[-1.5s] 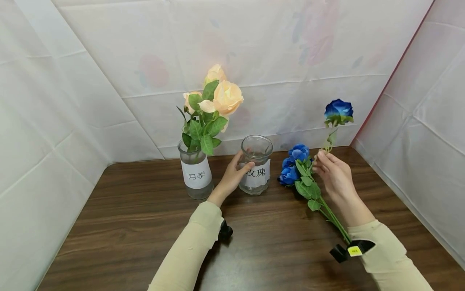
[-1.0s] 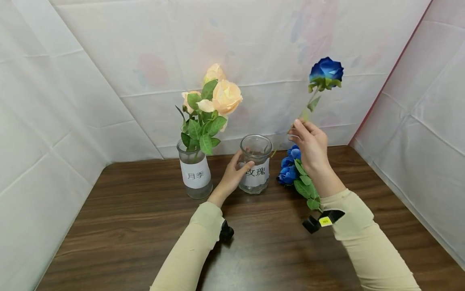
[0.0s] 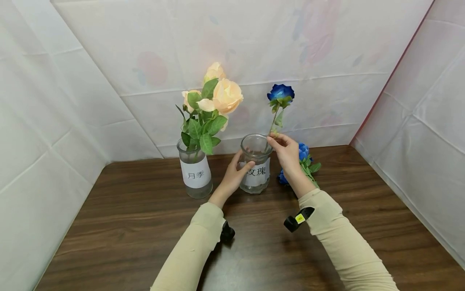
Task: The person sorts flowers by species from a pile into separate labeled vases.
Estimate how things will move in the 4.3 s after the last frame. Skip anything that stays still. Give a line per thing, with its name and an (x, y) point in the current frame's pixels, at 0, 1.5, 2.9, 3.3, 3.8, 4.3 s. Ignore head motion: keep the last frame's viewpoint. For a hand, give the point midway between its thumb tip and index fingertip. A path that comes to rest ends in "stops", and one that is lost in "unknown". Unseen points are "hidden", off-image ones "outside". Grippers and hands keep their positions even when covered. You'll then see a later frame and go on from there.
small dark blue rose: (274, 124) (264, 127) stops
right hand: (263, 136) (256, 137) (301, 160) (322, 182) (321, 206) (320, 208)

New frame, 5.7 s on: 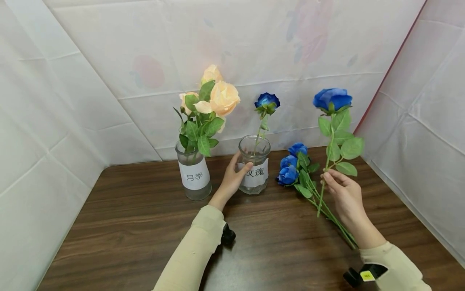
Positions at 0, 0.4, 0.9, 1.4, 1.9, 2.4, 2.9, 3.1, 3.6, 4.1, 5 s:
leafy blue rose: (331, 145) (325, 117) (324, 82) (306, 90) (292, 110) (285, 111) (276, 109) (275, 109) (263, 115) (259, 124) (259, 124)
right hand: (320, 173) (308, 146) (295, 118) (275, 118) (265, 131) (258, 134) (255, 134) (254, 134) (259, 138) (281, 148) (315, 181)

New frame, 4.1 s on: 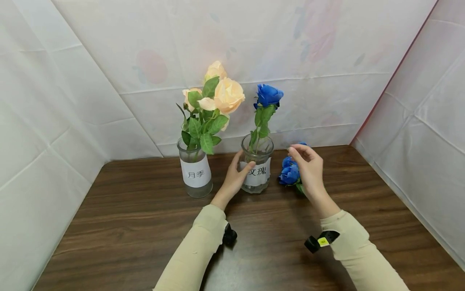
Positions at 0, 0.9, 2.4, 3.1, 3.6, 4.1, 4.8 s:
long-stemmed blue rose: (312, 180) (312, 180) (324, 169) (338, 136) (339, 117) (339, 100) (340, 85)
right hand: (284, 147) (317, 181) (326, 192) (322, 169) (314, 143) (307, 122) (296, 111)

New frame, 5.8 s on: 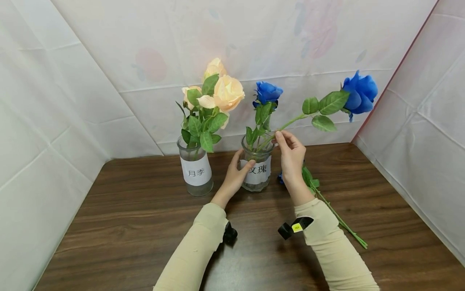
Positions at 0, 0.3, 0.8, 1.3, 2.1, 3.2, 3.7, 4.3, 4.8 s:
long-stemmed blue rose: (309, 113) (308, 111) (300, 115) (298, 122) stops
blue rose: (317, 190) (317, 190) (317, 190) (317, 190) (317, 190) (317, 190) (317, 190) (328, 179) (342, 156)
right hand: (270, 132) (271, 131) (269, 133) (271, 138) (295, 159) (325, 197) (323, 204) (326, 193) (325, 174)

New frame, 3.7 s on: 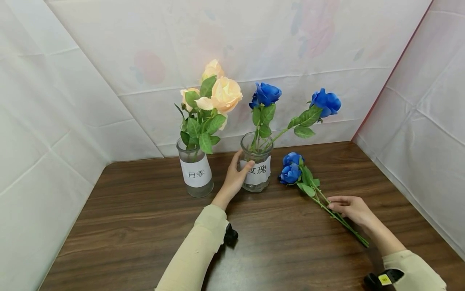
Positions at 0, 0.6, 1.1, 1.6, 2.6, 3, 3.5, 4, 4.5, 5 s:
blue rose: (318, 190) (328, 178) (341, 155) (339, 140) (326, 123) (316, 120) (307, 124) (302, 123) stops
right hand: (324, 203) (326, 193) (325, 173) (313, 150) (287, 134) (276, 137) (275, 139) (272, 141) (285, 151) (305, 171)

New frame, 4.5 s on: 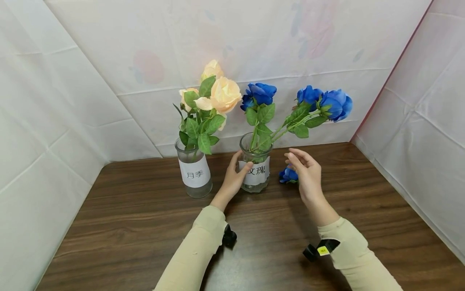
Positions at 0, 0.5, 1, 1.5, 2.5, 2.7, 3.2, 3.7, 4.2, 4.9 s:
blue rose: (289, 175) (289, 175) (289, 175) (289, 175) (315, 189) (317, 186) (315, 154) (324, 136) (317, 132) (293, 118)
right hand: (283, 151) (304, 172) (321, 190) (325, 207) (318, 209) (312, 204) (297, 172) (293, 141) (278, 136) (265, 134)

